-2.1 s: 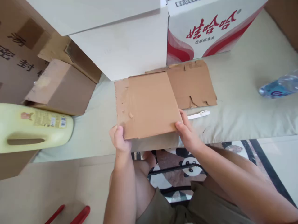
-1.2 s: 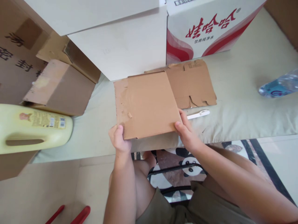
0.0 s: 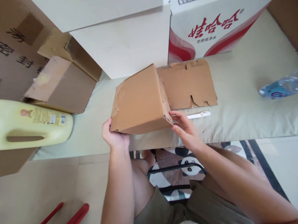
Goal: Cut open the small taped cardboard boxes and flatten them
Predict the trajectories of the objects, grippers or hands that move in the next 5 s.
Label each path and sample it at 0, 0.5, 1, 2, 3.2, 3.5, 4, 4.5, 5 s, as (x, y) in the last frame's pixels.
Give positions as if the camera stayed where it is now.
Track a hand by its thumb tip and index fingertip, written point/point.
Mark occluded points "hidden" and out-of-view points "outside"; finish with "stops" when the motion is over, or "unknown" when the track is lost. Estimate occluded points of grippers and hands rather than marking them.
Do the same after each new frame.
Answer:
small brown cardboard box: (141, 101) (137, 102) (137, 102) (142, 104) (147, 102) (140, 99) (133, 98) (145, 110) (142, 104)
white utility knife: (198, 115) (187, 118) (190, 125) (215, 102) (178, 114) (174, 122) (193, 101) (209, 106) (195, 99)
left hand: (108, 118)/(116, 115) (105, 119)/(113, 116) (105, 119)/(113, 117) (103, 121)/(110, 122) (119, 114)/(124, 113) (118, 113)/(118, 112) (108, 115)/(110, 110) (112, 117)/(119, 113) (111, 118)/(116, 114)
right hand: (170, 125)/(168, 114) (188, 114)/(190, 117) (187, 114)/(189, 121) (221, 98)/(204, 106) (176, 117)/(166, 111) (173, 124)/(163, 120) (186, 112)/(184, 101) (182, 128)/(171, 119) (181, 115)/(175, 106)

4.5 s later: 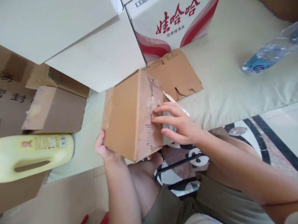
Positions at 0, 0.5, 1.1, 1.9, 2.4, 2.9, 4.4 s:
small brown cardboard box: (133, 116) (129, 111) (128, 113) (129, 112) (129, 112) (123, 112) (126, 114)
white utility knife: (175, 103) (169, 97) (161, 99) (159, 105) (156, 108) stops
left hand: (100, 131)/(108, 125) (101, 131)/(106, 126) (99, 132)/(104, 127) (102, 130)/(109, 126) (103, 132)/(106, 128) (99, 134)/(100, 125) (100, 136)/(103, 124)
right hand: (162, 128)/(151, 121) (164, 114)/(158, 106) (171, 104)/(162, 101) (166, 110)/(157, 105) (163, 114)/(154, 109) stops

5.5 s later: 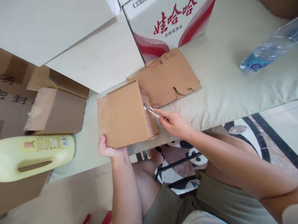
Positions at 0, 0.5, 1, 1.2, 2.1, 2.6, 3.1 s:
small brown cardboard box: (127, 115) (127, 115) (124, 112) (120, 113) (126, 115) (124, 114) (128, 109)
white utility knife: (153, 112) (153, 112) (154, 124) (154, 109) (170, 120) stops
left hand: (101, 135)/(106, 125) (100, 136)/(105, 125) (99, 134)/(104, 125) (93, 138)/(99, 130) (107, 126)/(113, 126) (104, 126)/(112, 123) (105, 123)/(113, 122)
right hand: (160, 117)/(150, 110) (160, 118)/(150, 112) (158, 126)/(152, 129) (160, 116)/(152, 109) (157, 132)/(149, 112) (153, 120)/(154, 101) (153, 114)/(162, 88)

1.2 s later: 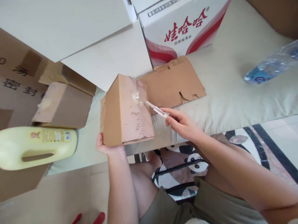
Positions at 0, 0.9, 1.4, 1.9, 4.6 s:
small brown cardboard box: (126, 112) (140, 111) (132, 112) (134, 109) (122, 123)
white utility knife: (159, 111) (174, 119) stops
left hand: (98, 134)/(104, 127) (113, 124)/(118, 125) (110, 123)/(118, 121) (112, 121)/(119, 120) (101, 126)/(109, 126)
right hand: (165, 118)/(158, 111) (161, 133)/(155, 113) (158, 121)/(159, 104) (159, 115)/(169, 92) (185, 109)/(177, 117)

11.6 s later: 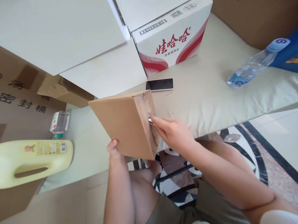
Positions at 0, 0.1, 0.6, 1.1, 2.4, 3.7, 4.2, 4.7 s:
white utility knife: (151, 121) (151, 119) (173, 118) stops
small taped cardboard box: (127, 124) (126, 124) (130, 110) (137, 106) (143, 106) (139, 131) (168, 149) (138, 126)
left hand: (114, 139)/(116, 127) (114, 137)/(116, 126) (108, 126)/(119, 122) (119, 129)/(114, 122) (133, 133)/(124, 126) unknown
right hand: (155, 123)/(149, 119) (156, 123)/(149, 118) (159, 129)/(154, 116) (157, 124)/(154, 111) unknown

